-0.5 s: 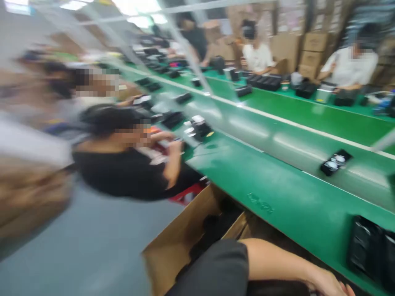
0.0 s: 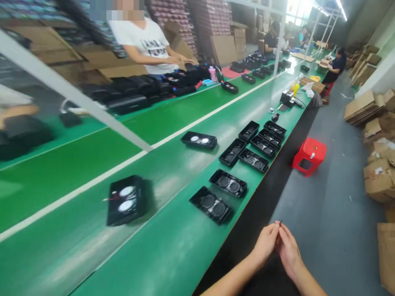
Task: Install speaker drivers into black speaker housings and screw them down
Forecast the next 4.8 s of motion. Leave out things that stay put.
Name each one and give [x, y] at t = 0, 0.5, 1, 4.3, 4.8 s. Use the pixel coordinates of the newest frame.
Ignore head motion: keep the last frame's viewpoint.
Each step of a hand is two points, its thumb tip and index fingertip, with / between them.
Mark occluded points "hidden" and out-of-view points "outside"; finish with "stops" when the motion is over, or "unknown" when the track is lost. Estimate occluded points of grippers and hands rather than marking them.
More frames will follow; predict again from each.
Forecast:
thin black foam strip: [280, 224] [320, 169] [326, 112] hidden hidden
left hand: [285, 225]/[283, 233] [322, 175]/[318, 174] [302, 135]/[299, 137] [272, 110]/[270, 114] unknown
right hand: [281, 227]/[276, 223] [326, 160]/[322, 165] [325, 108]/[324, 113] unknown

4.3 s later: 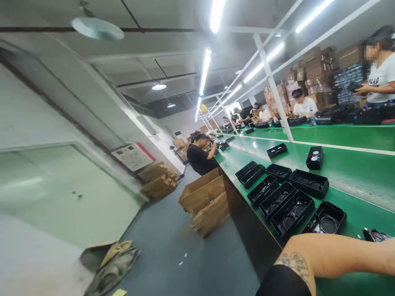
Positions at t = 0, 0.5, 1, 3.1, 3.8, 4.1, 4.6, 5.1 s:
stack of silver speaker drivers: hidden hidden outside hidden [388, 248] stops

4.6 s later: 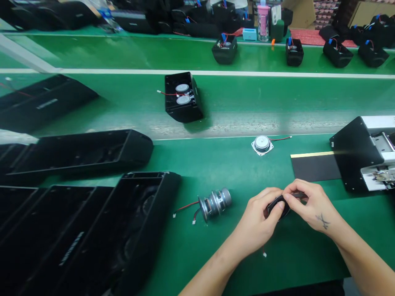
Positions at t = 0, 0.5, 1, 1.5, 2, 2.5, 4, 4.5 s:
black-cone speaker driver with red wire: [278, 208] [278, 209] [284, 212] [284, 216] [281, 213] [279, 211] [267, 209] [270, 209]
thin black foam strip: [289, 196] [289, 195] [295, 197] [294, 198] [294, 197] [291, 197] [283, 202] [284, 198]
left hand: [284, 202]/[294, 200] [282, 197]/[292, 197] [287, 199]/[293, 201] [286, 202]/[287, 206] [282, 200]/[286, 204] [281, 196]/[281, 204] [276, 196]/[267, 204] [273, 195]/[266, 201]
right hand: [286, 196]/[284, 201] [287, 195]/[284, 199] [295, 192]/[297, 202] [293, 196]/[294, 205] [296, 195]/[298, 204] [291, 196]/[294, 205] [282, 202]/[291, 213] [279, 209]/[285, 207]

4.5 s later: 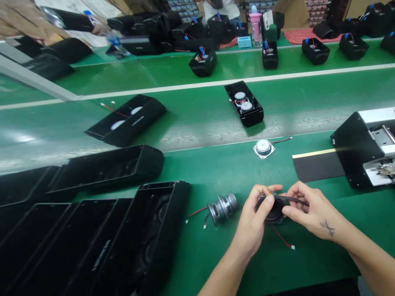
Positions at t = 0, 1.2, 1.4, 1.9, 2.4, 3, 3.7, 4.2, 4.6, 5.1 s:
black-cone speaker driver with red wire: [273, 210] [304, 272] [305, 273] [305, 273] [304, 274] [303, 274] [302, 281] [303, 285] stops
thin black foam strip: [287, 198] [309, 241] [310, 243] [311, 248] [309, 251] [308, 251] [318, 257] [315, 258] [313, 261] [310, 261]
left hand: [275, 196]/[270, 202] [301, 260]/[309, 254] [303, 259]/[310, 257] [301, 255]/[305, 259] [303, 253]/[302, 260] [306, 255]/[299, 260] [302, 261]/[312, 264] [301, 265]/[308, 268] [300, 265]/[306, 269] [299, 264]/[301, 272]
right hand: [283, 209]/[289, 207] [313, 236]/[318, 248] [313, 239]/[316, 250] [312, 244]/[316, 256] [310, 247]/[313, 259] [309, 248]/[313, 260] [324, 252]/[328, 266] [321, 251]/[322, 266] [317, 253]/[317, 267] [316, 257]/[315, 269]

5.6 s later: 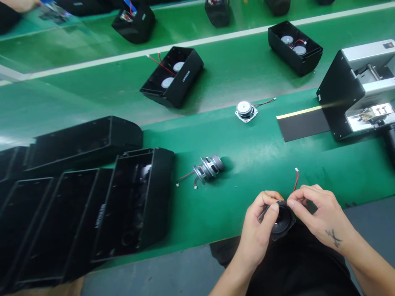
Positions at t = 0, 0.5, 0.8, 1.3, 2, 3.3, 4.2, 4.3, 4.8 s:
black-cone speaker driver with red wire: [279, 219] [279, 219] [279, 219] [282, 217] [283, 233] [279, 230] [277, 226] [277, 226] [274, 222]
thin black foam strip: [286, 202] [286, 203] [286, 203] [292, 202] [289, 209] [288, 212] [285, 213] [285, 213] [282, 210]
left hand: [278, 203]/[278, 212] [280, 202]/[276, 212] [281, 202]/[275, 211] [279, 202]/[276, 210] [277, 225]/[288, 212] [273, 217]/[280, 216] [276, 214]/[272, 216] [277, 214]/[271, 217] [275, 210]/[269, 214]
right hand: [290, 200]/[289, 210] [289, 201]/[290, 211] [289, 202]/[289, 212] [287, 208]/[288, 208] [288, 210]/[290, 210] [293, 207]/[298, 220] [290, 211]/[293, 224] [290, 211]/[294, 224] [292, 207]/[294, 213]

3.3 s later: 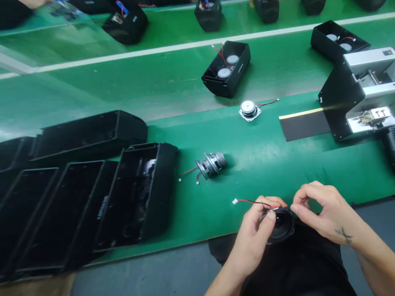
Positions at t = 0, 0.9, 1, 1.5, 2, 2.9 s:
black-cone speaker driver with red wire: [280, 224] [278, 221] [278, 221] [274, 217] [272, 219] [269, 227]
thin black foam strip: [288, 208] [285, 209] [285, 209] [282, 205] [283, 207] [283, 224]
left hand: [274, 211]/[280, 212] [277, 209]/[273, 212] [278, 209]/[272, 213] [277, 205]/[270, 210] [275, 207]/[279, 211] [280, 226]/[276, 232]
right hand: [294, 203]/[298, 215] [291, 207]/[293, 220] [291, 207]/[294, 220] [293, 203]/[294, 210] [289, 205]/[291, 216] [289, 224]/[290, 236]

